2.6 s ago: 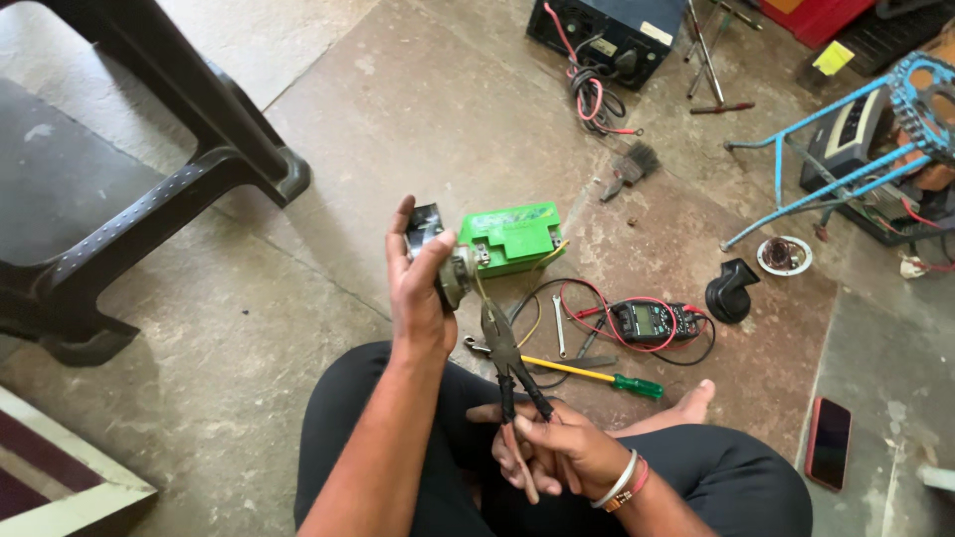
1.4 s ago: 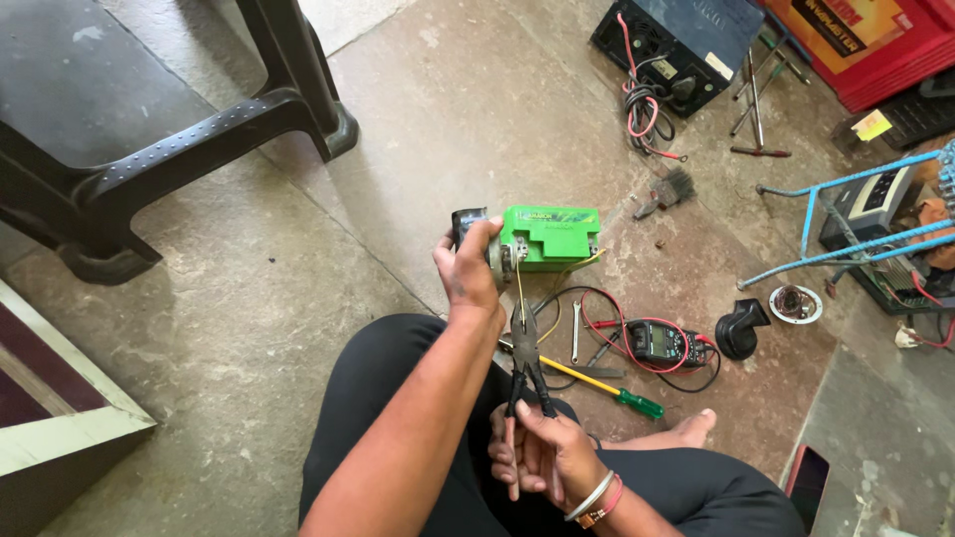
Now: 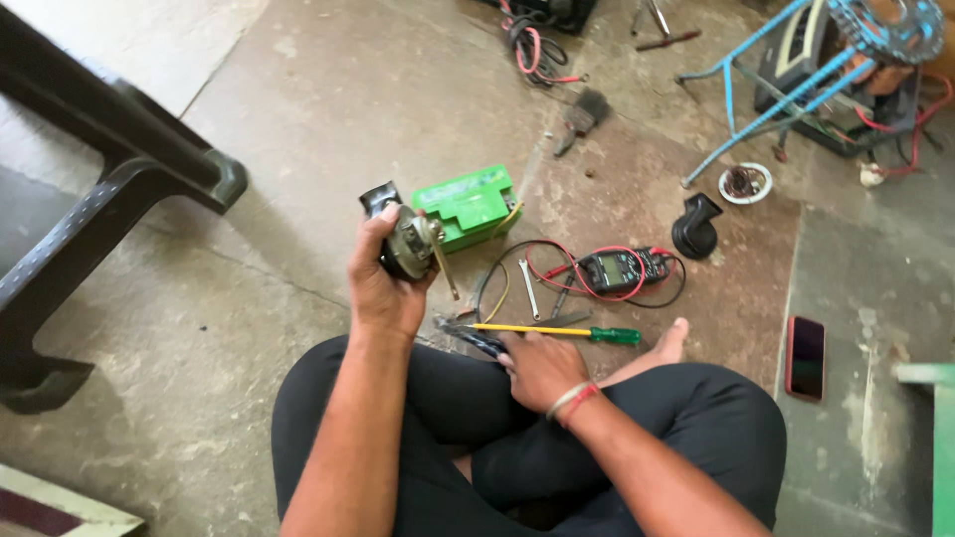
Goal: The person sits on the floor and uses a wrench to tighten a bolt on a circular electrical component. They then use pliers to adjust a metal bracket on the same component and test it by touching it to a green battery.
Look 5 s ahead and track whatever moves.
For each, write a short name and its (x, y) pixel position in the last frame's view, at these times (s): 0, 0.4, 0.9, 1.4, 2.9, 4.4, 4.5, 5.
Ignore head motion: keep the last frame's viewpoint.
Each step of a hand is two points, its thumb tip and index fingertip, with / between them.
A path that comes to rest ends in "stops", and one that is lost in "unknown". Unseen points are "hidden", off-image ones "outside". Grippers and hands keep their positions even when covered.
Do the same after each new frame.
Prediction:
round horn with metal bracket: (406, 242) (389, 244) (413, 249) (422, 260) (429, 275) (470, 277) (470, 275) (477, 280)
pliers with red and black handles: (485, 343) (487, 294) (463, 332) (460, 340) (461, 353) (524, 335) stops
left hand: (387, 215)/(396, 207) (356, 226)/(389, 196) (358, 220)/(450, 199) (365, 233)/(469, 197) (391, 230)/(476, 227) (447, 245)/(468, 237) (446, 244)/(473, 243) (457, 249)/(490, 254)
right hand: (505, 361)/(507, 343) (510, 352)/(489, 333) (498, 383)/(447, 373) (502, 388)/(440, 377) (482, 411)/(435, 416) (501, 273)/(503, 274) stops

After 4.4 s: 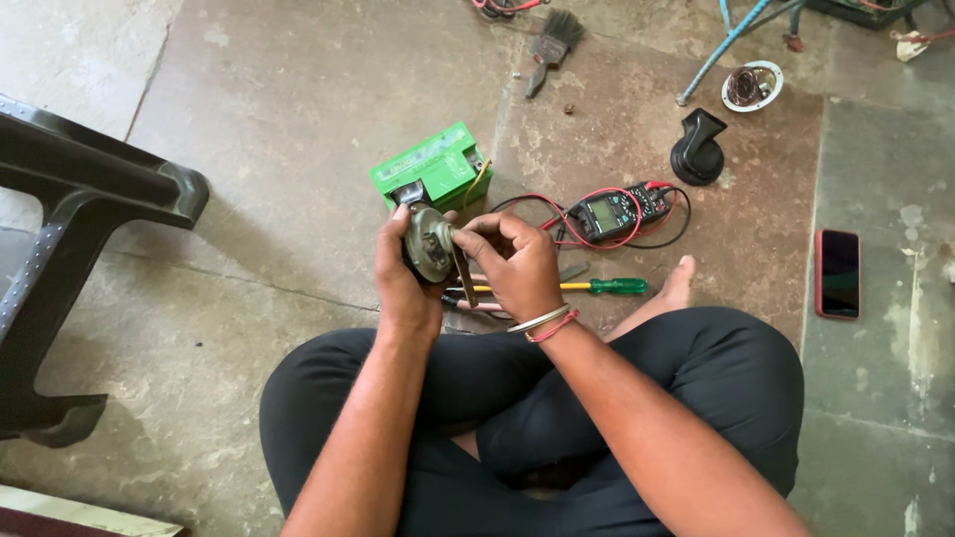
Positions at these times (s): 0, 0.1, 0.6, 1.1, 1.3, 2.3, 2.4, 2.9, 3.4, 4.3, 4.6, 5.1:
round horn with metal bracket: (428, 243) (429, 241) (440, 245) (424, 244) (424, 243) (450, 251) (456, 253) (450, 201) (428, 209) (357, 199) (354, 195) (367, 219)
pliers with red and black handles: (475, 304) (475, 304) (475, 304) (475, 304) (475, 304) (475, 304) (475, 304) (475, 304) (475, 304) (423, 301) (407, 315) (407, 315)
small dark ring wrench: hidden hidden hidden hidden hidden hidden hidden hidden hidden hidden (428, 296) (425, 244)
left hand: (396, 214)/(423, 199) (396, 213)/(430, 205) (409, 215)/(450, 214) (388, 212)/(431, 210) (390, 211)/(430, 210) (419, 209)/(471, 218) (420, 207)/(480, 218) (349, 202)/(437, 182) (412, 213)/(400, 191) (328, 170)/(336, 176) (325, 169)/(335, 174) (354, 188)/(349, 181)
right hand: (459, 234)/(463, 234) (460, 234)/(464, 234) (469, 236)/(472, 239) (455, 246)/(446, 227) (456, 240)/(457, 222) (488, 204)/(484, 178) (487, 221)/(475, 194) (511, 201)/(503, 186) (477, 233)/(478, 226) (460, 316)/(457, 289) (437, 316)/(434, 308) (420, 254)/(429, 238)

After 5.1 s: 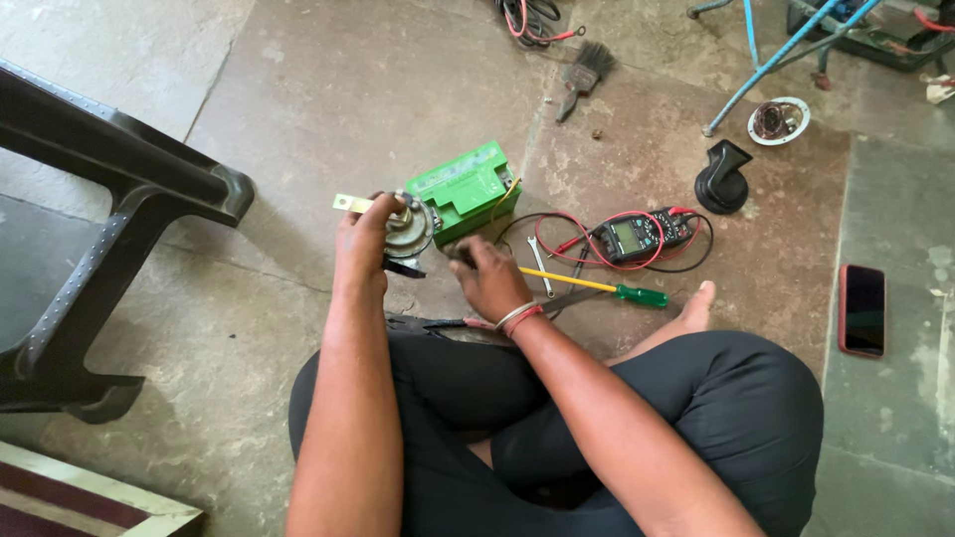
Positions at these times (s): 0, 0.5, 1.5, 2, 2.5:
round horn with metal bracket: (403, 228) (398, 231) (378, 204) (348, 206) (347, 227)
small dark ring wrench: (457, 254) (471, 224) (457, 233) (462, 265) (472, 330)
left hand: (393, 198)/(388, 192) (415, 220)/(384, 194) (396, 189)/(359, 171) (342, 181)/(327, 181) (340, 181)/(320, 183)
right hand: (451, 263)/(461, 249) (459, 228)/(470, 218) (447, 246)/(448, 239) (569, 321)/(490, 298) (677, 329)/(629, 290)

